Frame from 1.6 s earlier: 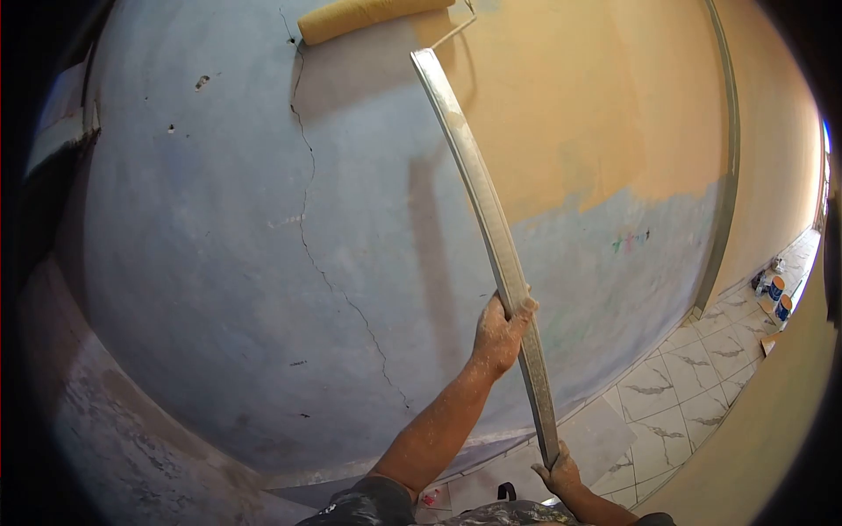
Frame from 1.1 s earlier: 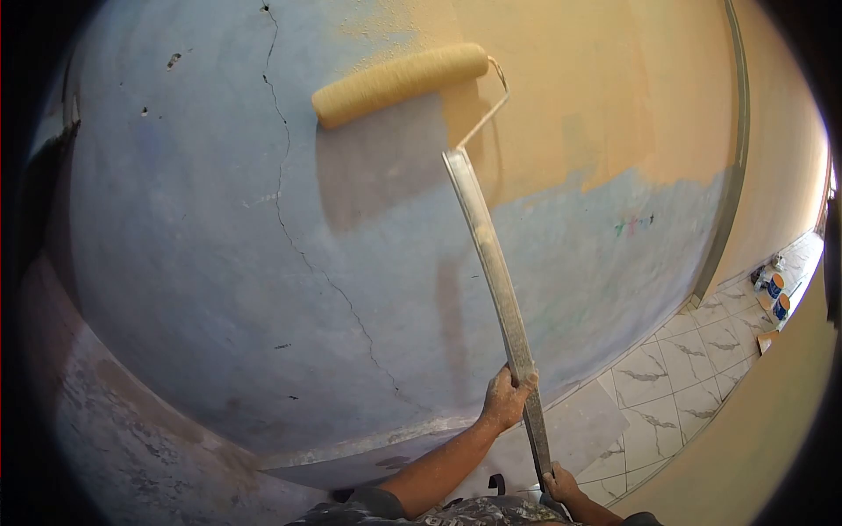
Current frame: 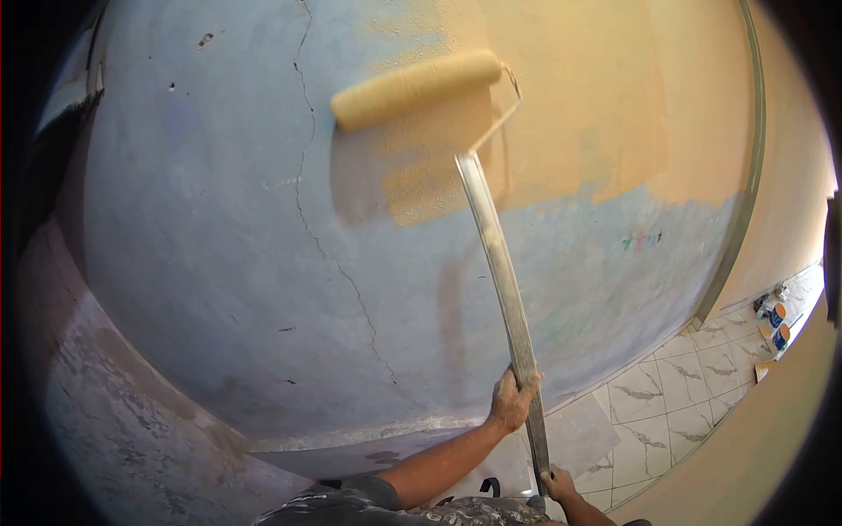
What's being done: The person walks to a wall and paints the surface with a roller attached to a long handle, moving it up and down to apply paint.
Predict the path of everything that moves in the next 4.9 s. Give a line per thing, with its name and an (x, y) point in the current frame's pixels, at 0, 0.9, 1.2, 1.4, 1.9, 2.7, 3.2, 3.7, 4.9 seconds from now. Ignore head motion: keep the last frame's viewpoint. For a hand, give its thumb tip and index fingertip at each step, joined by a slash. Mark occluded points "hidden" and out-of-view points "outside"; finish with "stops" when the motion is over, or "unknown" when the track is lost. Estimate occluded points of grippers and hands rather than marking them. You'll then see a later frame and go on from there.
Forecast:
paint roller on long metal pole: (501, 270) (468, 224) (439, 113) (417, 46) outside hidden outside hidden outside
left hand: (537, 376)/(531, 368) (497, 356)/(494, 338) (476, 243)/(453, 212) (451, 134)/(406, 106) outside (345, 321)/(385, 306) (423, 409)/(440, 411) (422, 429)/(435, 427) (392, 390)/(408, 389)
right hand: (537, 475)/(547, 475) (499, 473)/(508, 469) (488, 443)/(494, 437) (471, 440)/(488, 418) (469, 388)/(515, 337) outside (483, 115)/(521, 32) outside (385, 109)/(428, 36)

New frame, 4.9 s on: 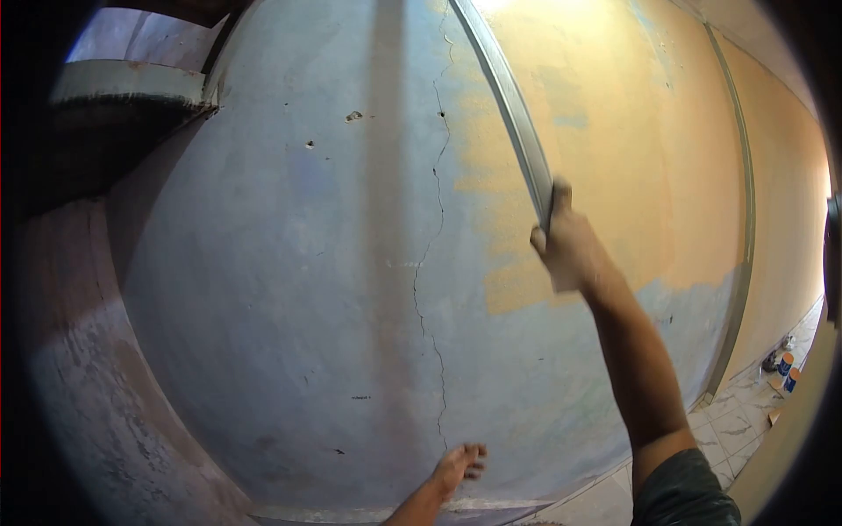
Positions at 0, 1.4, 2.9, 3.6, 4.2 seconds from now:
paint roller on long metal pole: (497, 72) (496, 276) (482, 351) (494, 447) (483, 322)
left hand: (476, 447)/(485, 448) (515, 365)/(512, 356) (503, 421)/(504, 417) (508, 496)/(515, 494) (503, 410)/(503, 407)
right hand: (541, 227)/(564, 184) outside/(540, 512) outside outside outside

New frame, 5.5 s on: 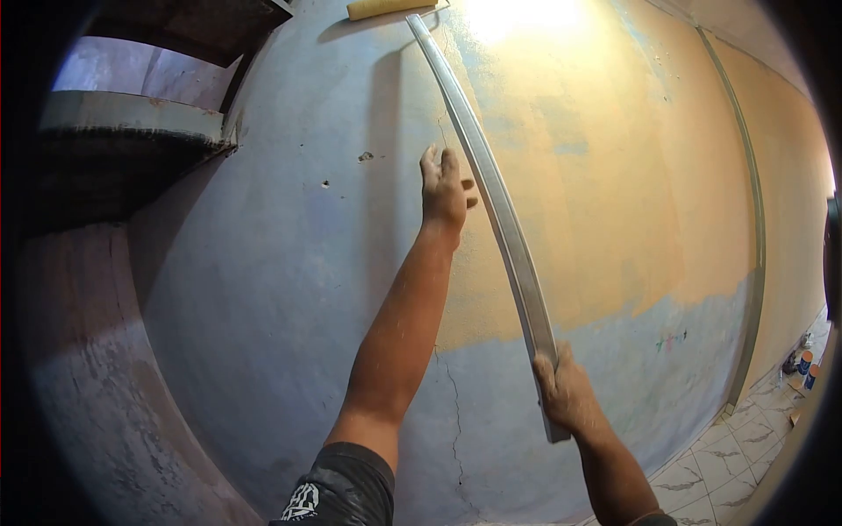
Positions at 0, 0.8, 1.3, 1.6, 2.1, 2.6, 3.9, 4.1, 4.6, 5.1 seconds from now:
paint roller on long metal pole: (455, 99) (429, 69) (445, 136) (445, 159) (461, 248) (484, 382) (483, 412) (491, 458) (493, 452) (477, 291)
left hand: (447, 151)/(438, 152) (378, 317)/(398, 303) (410, 291)/(424, 282) (432, 274)/(432, 264) (457, 298)/(469, 293) (499, 409)/(500, 408) (497, 430)/(495, 434) (503, 470)/(504, 475) (504, 462)/(505, 467) (487, 317)/(487, 329)
right hand: (539, 358)/(549, 350) (453, 128)/(483, 142) (507, 342)/(522, 335) (511, 441)/(524, 427) outside/(530, 514) outside outside outside outside (477, 516)/(485, 514)

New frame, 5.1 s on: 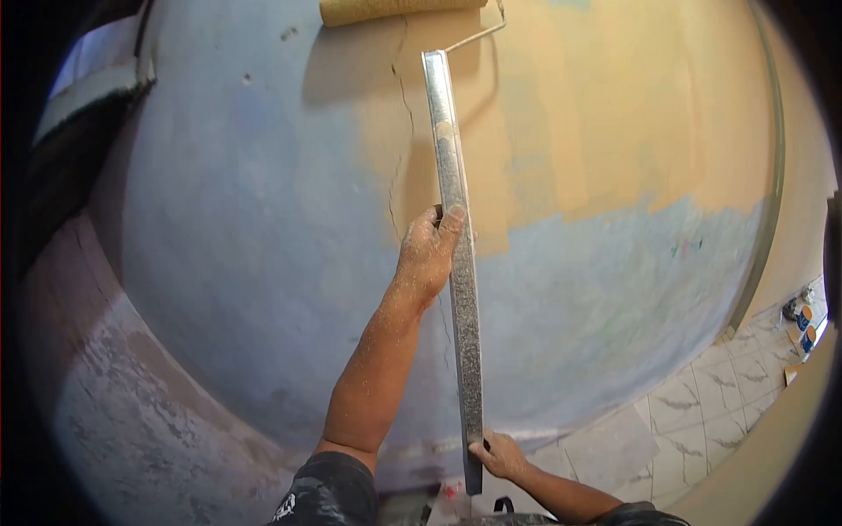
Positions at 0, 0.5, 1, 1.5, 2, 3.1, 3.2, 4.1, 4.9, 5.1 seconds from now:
paint roller on long metal pole: (450, 171) (453, 14) outside outside outside outside outside (502, 72) (515, 280) (517, 320)
left hand: (460, 208)/(463, 223) (460, 29)/(467, 55) outside/(439, 13) (412, 320)/(441, 296) (406, 389)/(428, 387) (414, 411)/(435, 412) (416, 416)/(436, 414) (479, 365)/(498, 352) (540, 312)/(540, 308) (539, 345)/(538, 345)
right hand: (469, 447)/(479, 440) (503, 410)/(530, 380) (552, 293)/(574, 277) (549, 58)/(580, 73) (592, 167)/(616, 167) outside outside/(531, 6) (565, 415)/(589, 389) (540, 493)/(555, 480) (537, 503)/(552, 494)

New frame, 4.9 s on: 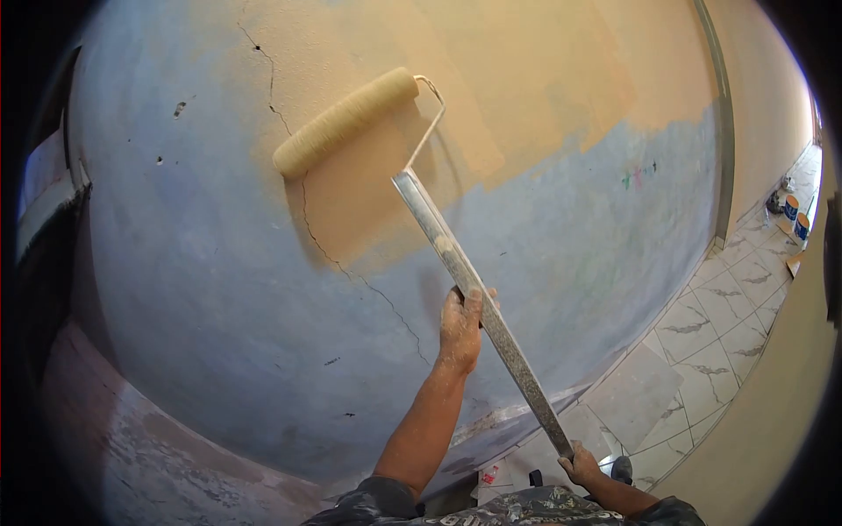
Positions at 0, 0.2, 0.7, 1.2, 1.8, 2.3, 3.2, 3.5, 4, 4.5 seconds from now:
paint roller on long metal pole: (458, 263) (476, 300) (487, 322) (502, 339) (541, 351) (564, 320) (578, 308) (530, 208) (475, 32) outside
left hand: (474, 290)/(480, 285) (492, 321)/(496, 320) (501, 342)/(503, 342) (515, 351)/(515, 352) (552, 364)/(552, 362) (582, 324)/(578, 327) (596, 312)/(592, 315) (559, 218)/(549, 218) (499, 47)/(486, 61) (518, 173)/(519, 164)
right hand: (559, 462)/(572, 444) (561, 471)/(575, 458) (557, 471)/(570, 467) (562, 465)/(575, 463) (581, 467)/(594, 465) (607, 447)/(618, 445) (632, 434)/(643, 434) (605, 401)/(612, 399) (619, 358)/(631, 330) (635, 281)/(650, 250)

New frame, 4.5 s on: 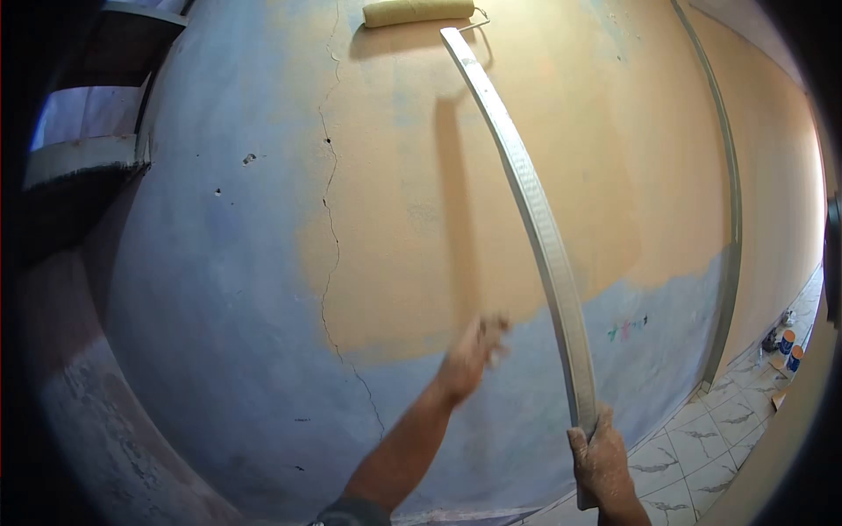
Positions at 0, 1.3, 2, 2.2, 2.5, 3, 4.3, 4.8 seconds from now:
paint roller on long metal pole: (497, 118) (469, 71) (465, 27) (455, 26) (455, 64) (435, 43) (353, 55) (324, 49)
left hand: (495, 332)/(503, 320) (451, 499)/(459, 501) (448, 501)/(455, 502) (447, 502)/(454, 503) (444, 502)/(451, 503) (439, 503)/(446, 504) (421, 507)/(428, 508) unknown
right hand: (571, 430)/(595, 406) (550, 247)/(577, 235) (565, 175)/(592, 162) (528, 128)/(561, 124) (558, 262)/(588, 246) (496, 142)/(532, 134) (414, 162)/(458, 154) unknown

